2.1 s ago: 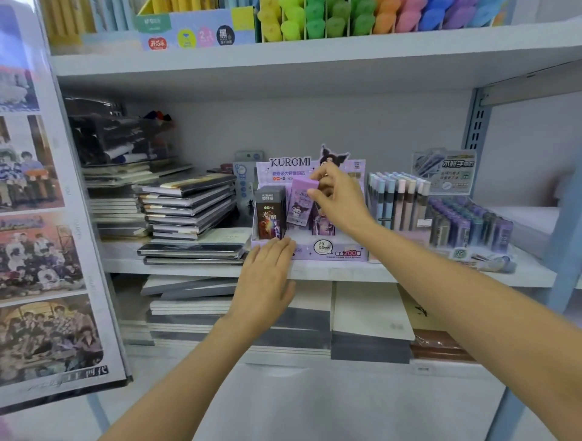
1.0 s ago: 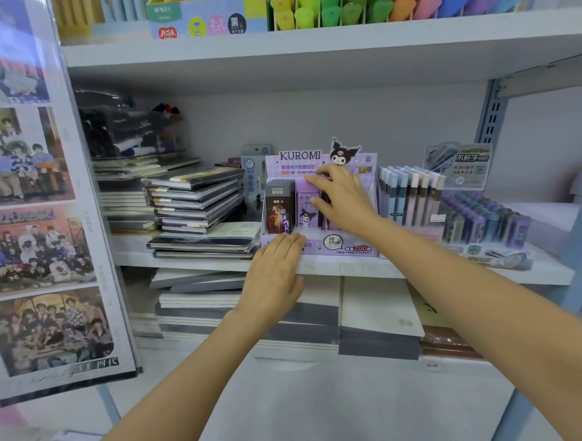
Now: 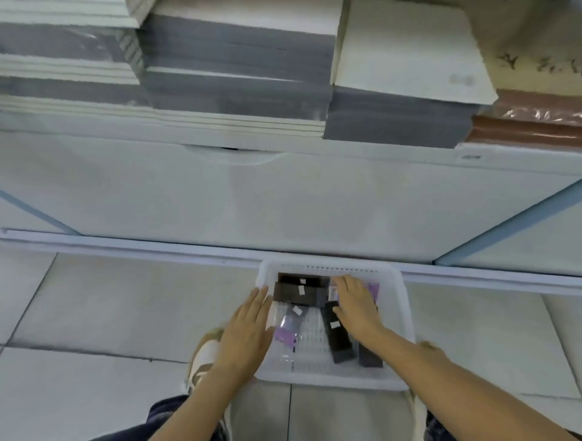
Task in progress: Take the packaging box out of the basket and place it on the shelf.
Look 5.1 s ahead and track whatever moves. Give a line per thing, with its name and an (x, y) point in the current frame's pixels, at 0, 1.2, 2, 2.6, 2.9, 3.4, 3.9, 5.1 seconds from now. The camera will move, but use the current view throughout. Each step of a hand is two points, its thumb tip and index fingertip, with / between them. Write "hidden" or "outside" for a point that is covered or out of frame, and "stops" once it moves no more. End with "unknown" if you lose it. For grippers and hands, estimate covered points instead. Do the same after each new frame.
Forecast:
purple Kuromi box: (369, 290) (371, 336) (350, 329) (328, 313) (311, 312) (302, 303) (268, 253) hidden
black box with reddish artwork: (369, 355) (369, 355) (369, 355) (369, 355) (351, 337) (348, 325) (387, 266) hidden
black box with dark holographic artwork: (336, 332) (344, 329) (343, 356) (326, 345) (311, 341) (302, 336) (290, 283) hidden
black box with orange artwork: hidden hidden hidden (312, 301) (293, 300) (283, 291) (232, 222) hidden
left hand: (272, 336)/(268, 301) (339, 323)/(332, 308) (342, 322)/(342, 317) (341, 324)/(328, 305) (324, 321)/(306, 306) (315, 313)/(300, 294) (296, 240)/(286, 221) unknown
right hand: (336, 306)/(332, 281) (361, 314)/(360, 307) (348, 312)/(346, 299) (344, 294)/(333, 297) (353, 309)/(354, 301) (345, 303)/(348, 291) (351, 234)/(346, 212) unknown

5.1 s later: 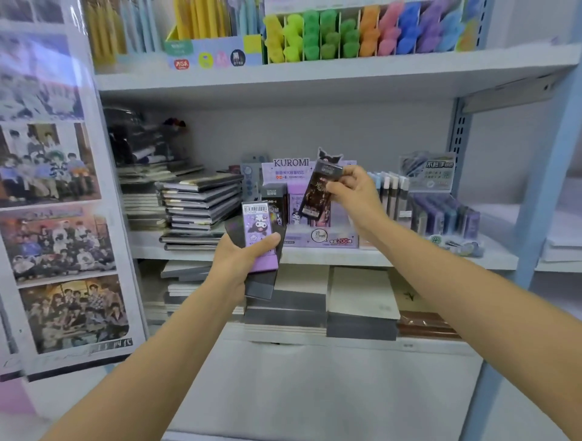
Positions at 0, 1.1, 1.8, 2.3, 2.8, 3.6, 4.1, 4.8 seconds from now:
purple Kuromi box: (260, 236) (267, 232) (292, 244) (300, 223) (301, 258) (296, 200) (295, 202) (303, 192)
black box with reddish artwork: (319, 191) (320, 204) (321, 196) stops
black box with dark holographic artwork: (265, 275) (267, 270) (286, 286) (271, 263) (264, 247) (259, 238) (264, 241) (297, 230)
black box with orange artwork: (236, 231) (246, 227) (269, 237) (251, 238) (237, 227) (230, 227) (235, 227) (268, 237)
left hand: (281, 235)/(262, 228) (287, 235)/(270, 227) (311, 249)/(297, 233) (290, 244)/(282, 234) (274, 226)/(263, 221) (259, 229)/(246, 220) (262, 232)/(253, 221) (298, 233)/(286, 225)
right hand: (326, 186)/(331, 176) (324, 199)/(319, 183) (286, 224)/(286, 219) (311, 211)/(313, 192) (290, 246)/(279, 225) (298, 192)/(302, 183) (299, 187)/(297, 178) (309, 204)/(302, 194)

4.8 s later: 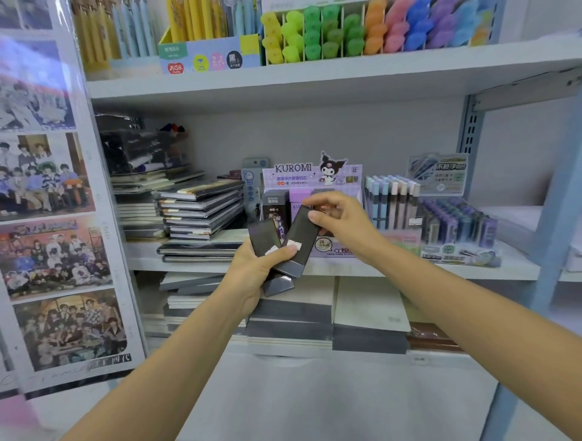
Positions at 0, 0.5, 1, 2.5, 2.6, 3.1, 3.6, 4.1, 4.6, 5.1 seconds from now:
black box with dark holographic artwork: (299, 241) (313, 220) (328, 243) (275, 216) stops
black box with orange artwork: (268, 250) (285, 250) (295, 239) (242, 251) (254, 251) (304, 239) (328, 258) (329, 210) (323, 214) (324, 216)
left hand: (300, 246)/(287, 235) (290, 207)/(296, 216) (328, 252)/(309, 227) (248, 246)/(249, 240) (259, 245)/(259, 238) (308, 269)/(303, 226) (327, 243)/(328, 241) (312, 268)/(304, 233) (311, 269)/(307, 240) (308, 273)/(307, 237)
right hand: (312, 213)/(304, 202) (337, 228)/(330, 218) (331, 215)/(323, 202) (276, 200)/(276, 186) (277, 204)/(274, 193) (325, 221)/(319, 215) (327, 234)/(316, 218) (338, 195)/(336, 188) (324, 193)/(320, 189) (329, 207)/(327, 191)

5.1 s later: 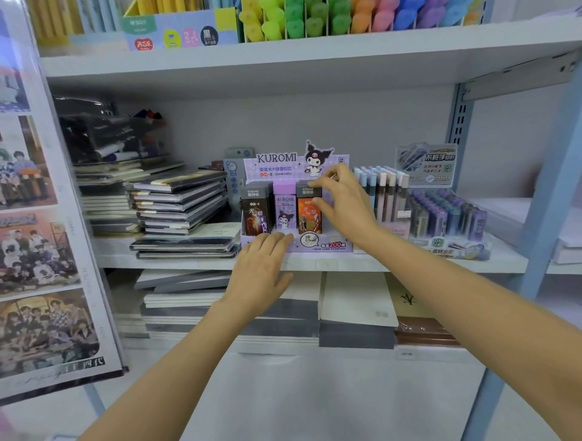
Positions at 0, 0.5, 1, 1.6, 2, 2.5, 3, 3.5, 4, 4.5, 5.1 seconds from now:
purple Kuromi box: hidden outside outside outside outside outside outside (299, 357) (313, 301) (307, 186) (282, 207)
black box with orange artwork: hidden outside outside outside outside outside outside (269, 383) (277, 328) (246, 246) (240, 243)
black box with purple artwork: hidden outside outside outside outside outside outside (281, 433) (274, 396) (221, 239) (212, 242)
left hand: (293, 268)/(292, 230) (280, 425)/(293, 398) outside outside outside outside outside (288, 351)/(279, 353) (310, 312)/(293, 299) (259, 242)/(259, 234) (249, 240)/(244, 230)
right hand: (315, 199)/(312, 183) (294, 382)/(289, 385) outside outside outside outside outside (304, 368)/(300, 357) (305, 268)/(306, 244) (314, 169)/(320, 158) (284, 194)/(285, 183)

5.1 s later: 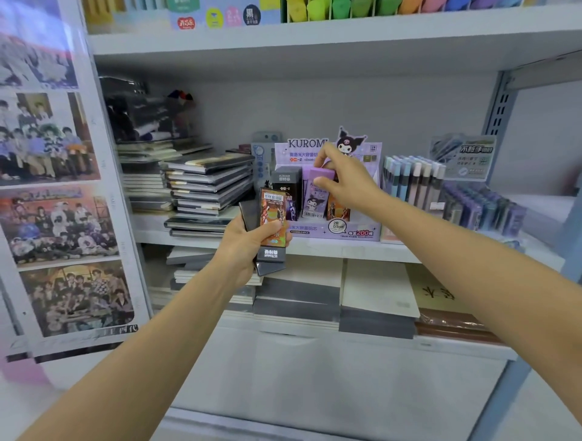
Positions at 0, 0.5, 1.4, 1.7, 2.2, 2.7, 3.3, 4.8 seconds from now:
purple Kuromi box: (317, 193) (312, 193) (331, 192) stops
black box with orange artwork: (273, 225) (279, 223) (364, 239) (376, 206) (352, 195) (348, 195) (356, 199) (356, 199)
black box with purple artwork: (252, 223) (257, 217) (301, 232) (299, 227) (292, 227) (295, 229) (322, 230) (386, 199)
left hand: (280, 223)/(275, 214) (289, 222)/(283, 215) (334, 216)/(321, 210) (308, 219)/(310, 207) (300, 217)/(301, 211) (303, 218)/(304, 213) (336, 220)/(334, 216) (333, 246)/(324, 213)
right hand: (315, 180)/(317, 169) (316, 179)/(312, 168) (334, 221)/(328, 196) (363, 182)/(363, 166) (350, 179)/(352, 170) (344, 182)/(344, 174) (342, 196)/(333, 177) (399, 183)/(405, 171)

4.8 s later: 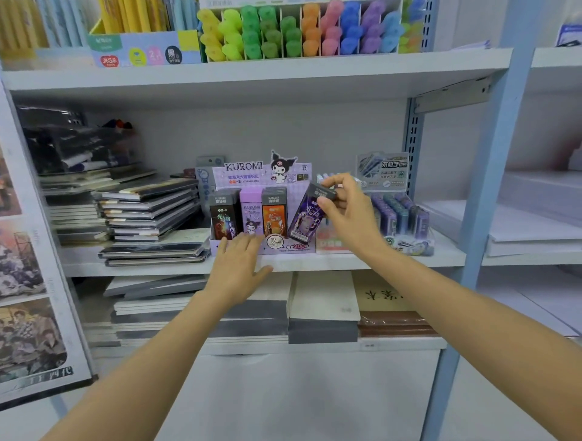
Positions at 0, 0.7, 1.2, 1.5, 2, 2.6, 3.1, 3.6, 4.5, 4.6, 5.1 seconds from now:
black box with purple artwork: (310, 214) (316, 184) (301, 213) (299, 213) (297, 214) hidden hidden (294, 210) (294, 210) (294, 210) hidden
purple Kuromi display carton: (264, 244) (257, 257) (258, 256) (258, 254) (260, 255) (259, 254) (260, 255) (262, 245) (262, 245) (262, 245) hidden
left hand: (271, 261)/(262, 230) (255, 265)/(253, 249) (266, 276)/(269, 241) (267, 273)/(271, 236) (264, 275)/(272, 237) (231, 202)/(225, 182) (231, 205)/(228, 185) (232, 238)/(228, 205) (263, 257)/(261, 238) (265, 244)/(261, 226) (314, 215)/(307, 184)
right hand: (320, 199)/(322, 188) (330, 166)/(336, 157) (305, 200)/(303, 192) (302, 197)/(301, 192) (306, 197)/(298, 182) (253, 215)/(258, 187) (249, 216)/(248, 182) (264, 219)/(268, 179) (329, 225)/(322, 213) (326, 211)/(322, 200) (326, 194)/(319, 165)

